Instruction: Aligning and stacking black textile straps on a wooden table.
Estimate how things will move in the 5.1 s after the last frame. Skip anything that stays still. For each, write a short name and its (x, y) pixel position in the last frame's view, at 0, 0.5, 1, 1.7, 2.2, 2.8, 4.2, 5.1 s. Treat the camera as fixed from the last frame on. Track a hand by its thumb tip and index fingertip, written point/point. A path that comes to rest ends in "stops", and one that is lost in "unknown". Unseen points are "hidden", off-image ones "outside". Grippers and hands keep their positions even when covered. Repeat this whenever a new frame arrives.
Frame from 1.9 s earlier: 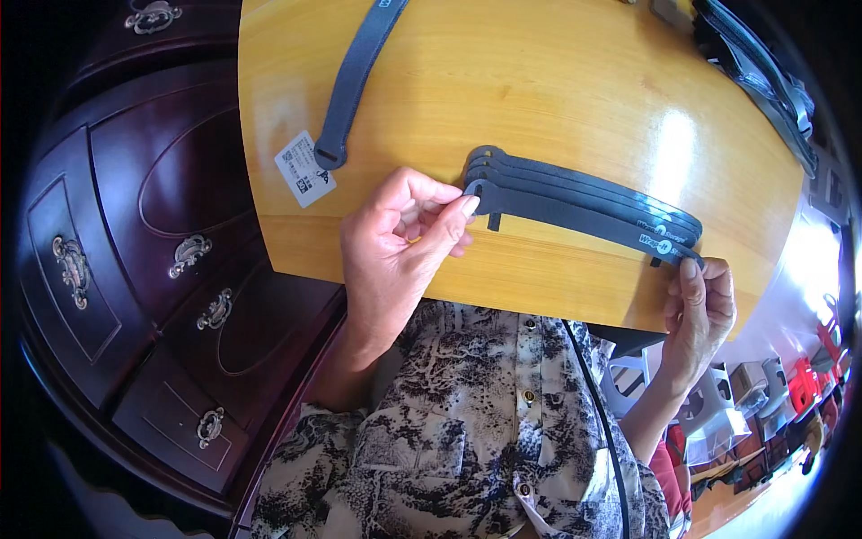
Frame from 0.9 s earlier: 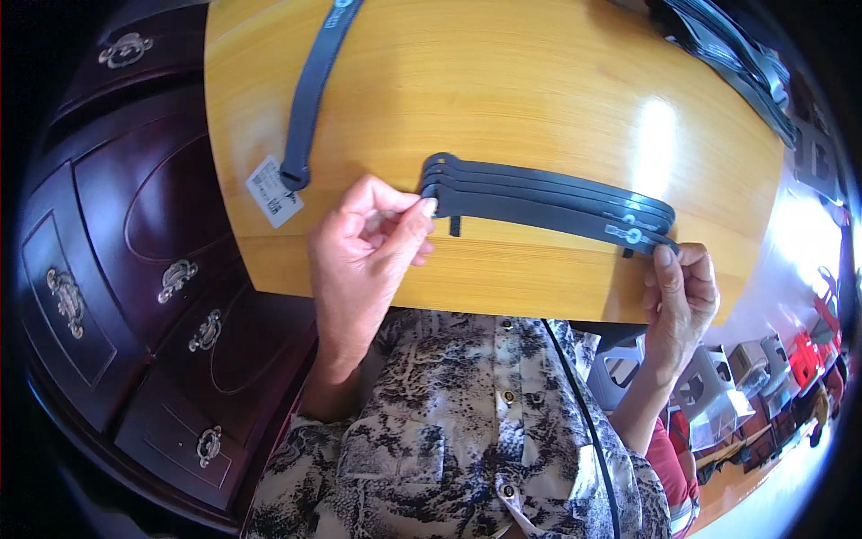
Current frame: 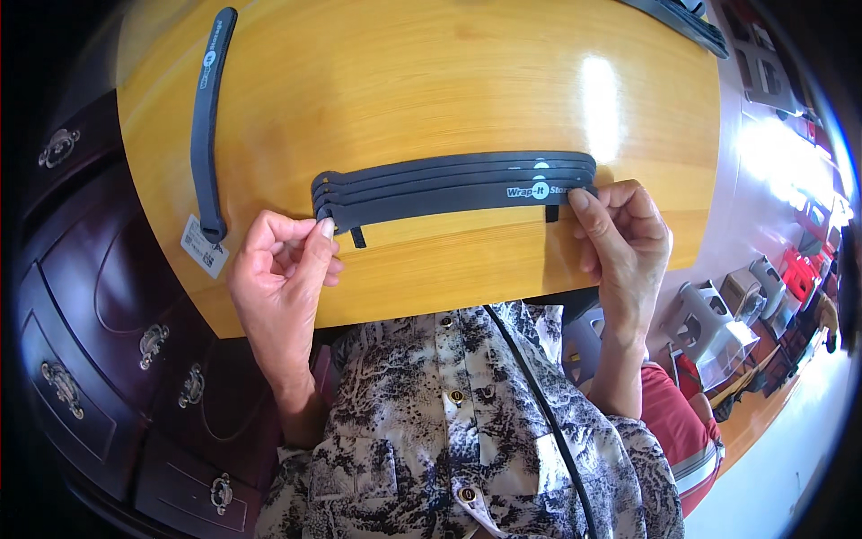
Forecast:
black strap with white logo: (451, 199) (452, 198) (456, 198) (449, 198) (455, 163) (444, 152) stops
left hand: (328, 224)/(316, 235) (327, 224)/(315, 235) (327, 223)/(314, 237) (329, 215)/(323, 213) (327, 192)/(327, 178) (471, 232)/(470, 152) (404, 219)/(359, 147) (347, 306)/(347, 296)
right hand: (580, 196)/(589, 208) (578, 195)/(585, 209) (577, 193)/(584, 210) (575, 177)/(591, 182) (585, 151)/(595, 161) (504, 118)/(509, 149) (531, 114)/(545, 132) (602, 260)/(603, 242)

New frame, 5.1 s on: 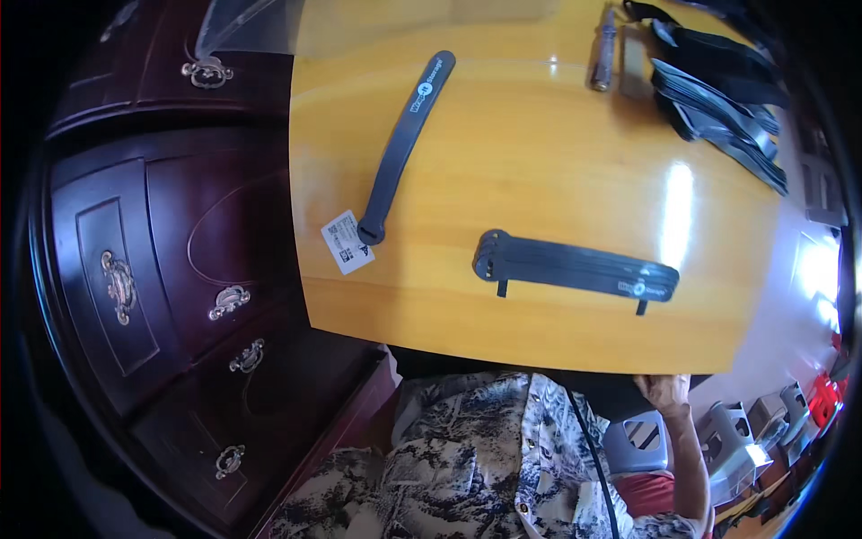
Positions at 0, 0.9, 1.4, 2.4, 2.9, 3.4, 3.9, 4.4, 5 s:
bundle of black straps: (400, 144) (400, 144) (387, 149) (312, 186) (295, 189) (290, 177) (297, 180) (304, 179) (291, 190)
left hand: (394, 359)/(396, 349) (347, 341)/(342, 340) (383, 229)/(356, 208) (314, 252)/(312, 251) (299, 260)/(305, 256) (290, 253)/(295, 249) (302, 255)/(307, 257) (308, 252)/(311, 252) (297, 258)/(297, 257)
right hand: (641, 371)/(647, 355) (676, 373)/(659, 381) (528, 347)/(550, 352) (756, 246)/(760, 240) (748, 242)/(730, 248) (752, 248)/(730, 250) (756, 248)/(731, 262) (758, 236)/(735, 258) (751, 246)/(743, 236)

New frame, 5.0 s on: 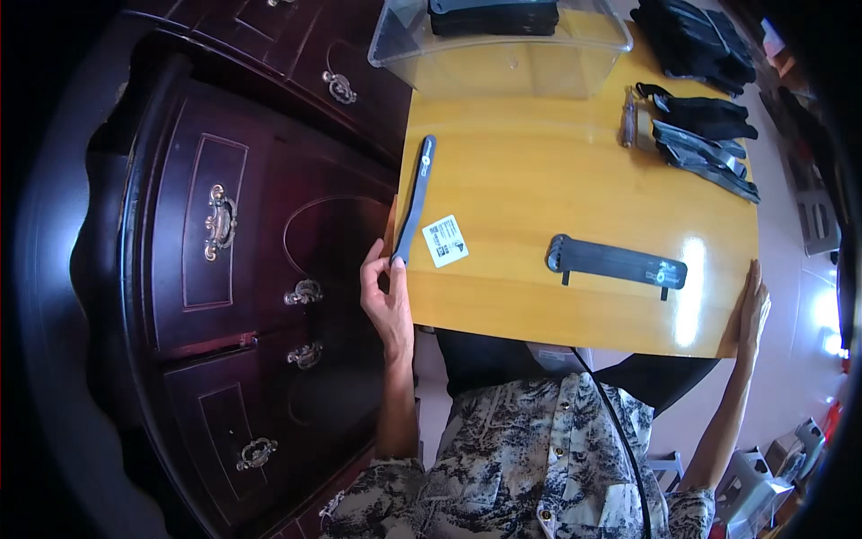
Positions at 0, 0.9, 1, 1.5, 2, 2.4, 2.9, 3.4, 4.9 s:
bundle of black straps: (416, 199) (503, 235) (499, 234) (493, 247) (496, 250) (497, 239) (478, 215) (491, 232) (467, 248)
left hand: (397, 263)/(395, 264) (493, 312)/(488, 295) (491, 310)/(488, 294) (498, 313)/(492, 298) (496, 317)/(487, 302) (485, 306)/(476, 293) (481, 297)/(468, 283) (482, 312)/(473, 295) (443, 304)/(442, 287)
right hand: (756, 268)/(751, 267) (510, 304)/(513, 290) (514, 308)/(514, 294) (518, 309)/(517, 300) (509, 309)/(513, 301) (491, 307)/(498, 301) (490, 291)/(501, 287) (489, 310)/(503, 304) (481, 296)/(482, 305)

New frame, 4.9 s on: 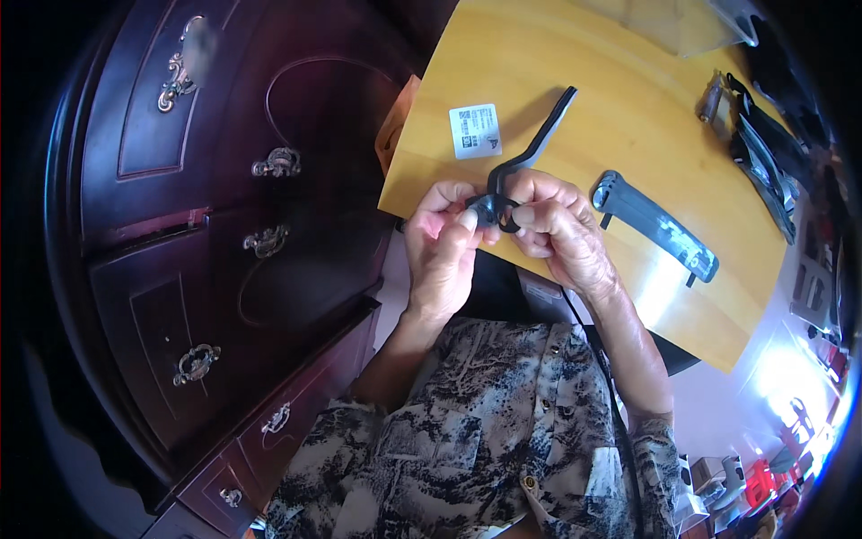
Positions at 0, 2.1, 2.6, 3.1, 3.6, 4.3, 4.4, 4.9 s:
bundle of black straps: (529, 150) (539, 94) (544, 55) (557, 62) stops
black strap with white logo: (513, 213) (837, 264) (704, 350) (605, 298) (586, 309) (622, 258) (622, 256) (630, 253)
left hand: (471, 210)/(471, 189) (478, 121)/(472, 142) (493, 74)/(477, 90) (595, 339)/(624, 279) (573, 283)/(592, 277) (556, 227)/(556, 217) (555, 224)/(553, 212) (556, 214)/(559, 207)

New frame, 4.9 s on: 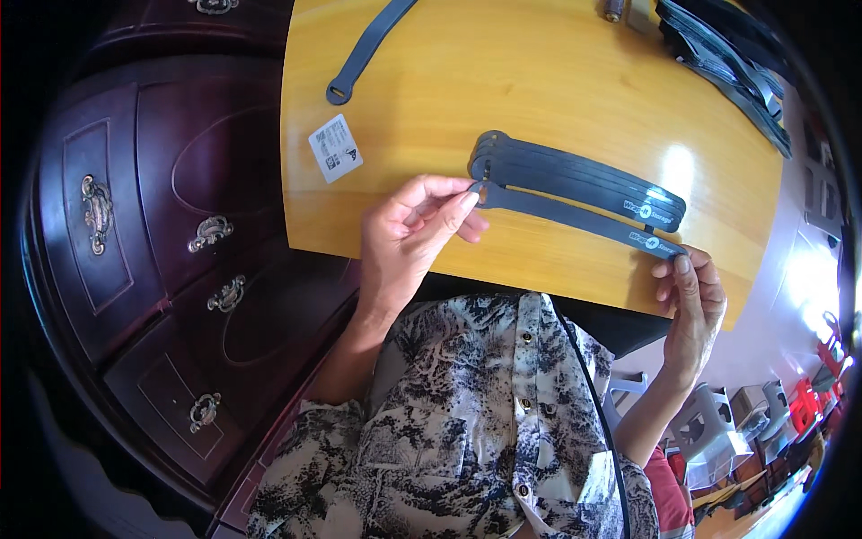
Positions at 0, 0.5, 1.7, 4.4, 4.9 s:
left hand: (468, 198)/(474, 187) (470, 189)/(465, 185) (467, 190)/(459, 192) stops

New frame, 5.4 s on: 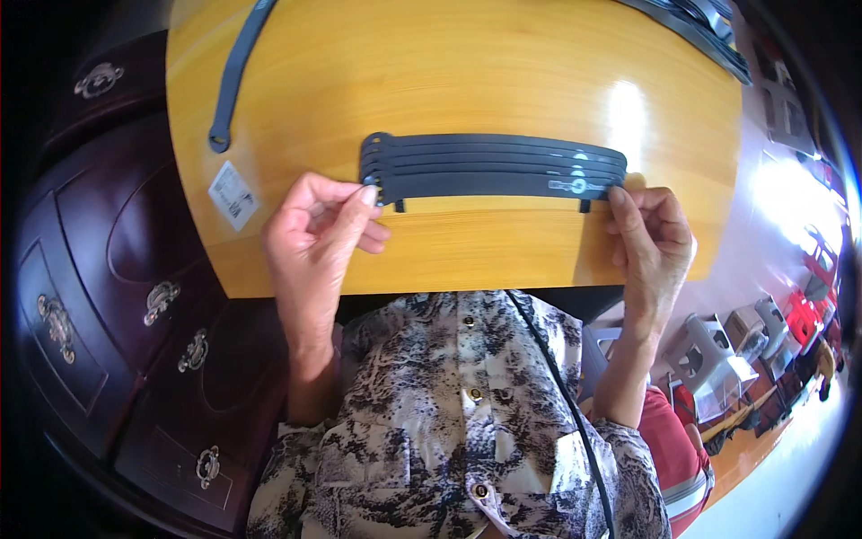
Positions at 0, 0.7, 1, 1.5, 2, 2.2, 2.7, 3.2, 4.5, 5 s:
bundle of black straps: (242, 49) (242, 49) (242, 49) (242, 49) (242, 49) (242, 49) (242, 49) (242, 49) (242, 49) (273, 110)
black strap with white logo: (492, 185) (485, 184) (489, 173) (505, 173) stops
left hand: (370, 192)/(360, 196) (372, 185)/(362, 187) (372, 177)/(365, 181) (476, 215)/(467, 135) (473, 229)/(464, 141) (443, 241)/(420, 149) (454, 173)/(444, 83) (475, 157)/(485, 79) (264, 142)/(223, 121) (267, 177)/(261, 153)
right hand: (618, 194)/(622, 205) (618, 184)/(629, 191) (612, 172)/(623, 180) (479, 194)/(490, 186) (597, 137)/(587, 195) (600, 130)/(597, 191) (572, 124)/(586, 99) (537, 114)/(550, 53) (562, 195)/(587, 120) (380, 218)/(358, 187)

